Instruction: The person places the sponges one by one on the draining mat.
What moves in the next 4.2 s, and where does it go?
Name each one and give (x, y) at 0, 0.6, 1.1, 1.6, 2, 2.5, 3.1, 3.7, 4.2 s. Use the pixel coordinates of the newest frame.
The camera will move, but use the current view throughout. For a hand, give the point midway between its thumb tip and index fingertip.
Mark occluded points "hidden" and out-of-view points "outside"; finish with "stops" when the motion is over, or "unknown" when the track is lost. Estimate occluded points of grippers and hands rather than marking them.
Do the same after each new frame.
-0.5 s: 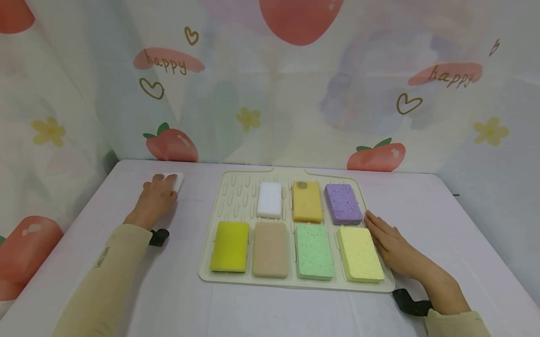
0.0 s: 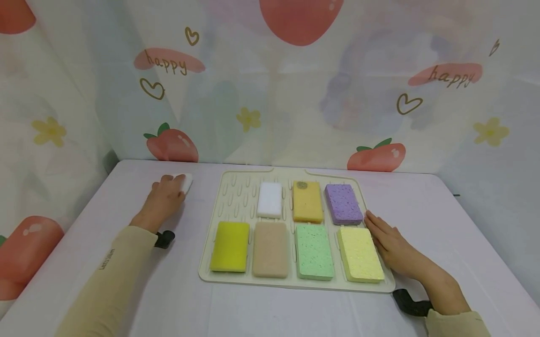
white sponge: (181, 184) (195, 185) (209, 186) (221, 189) (230, 191) (236, 192) (238, 193) (242, 197) hidden
left hand: (193, 184) (207, 184) (221, 185) (233, 189) (243, 189) (250, 191) (254, 189) (262, 194) unknown

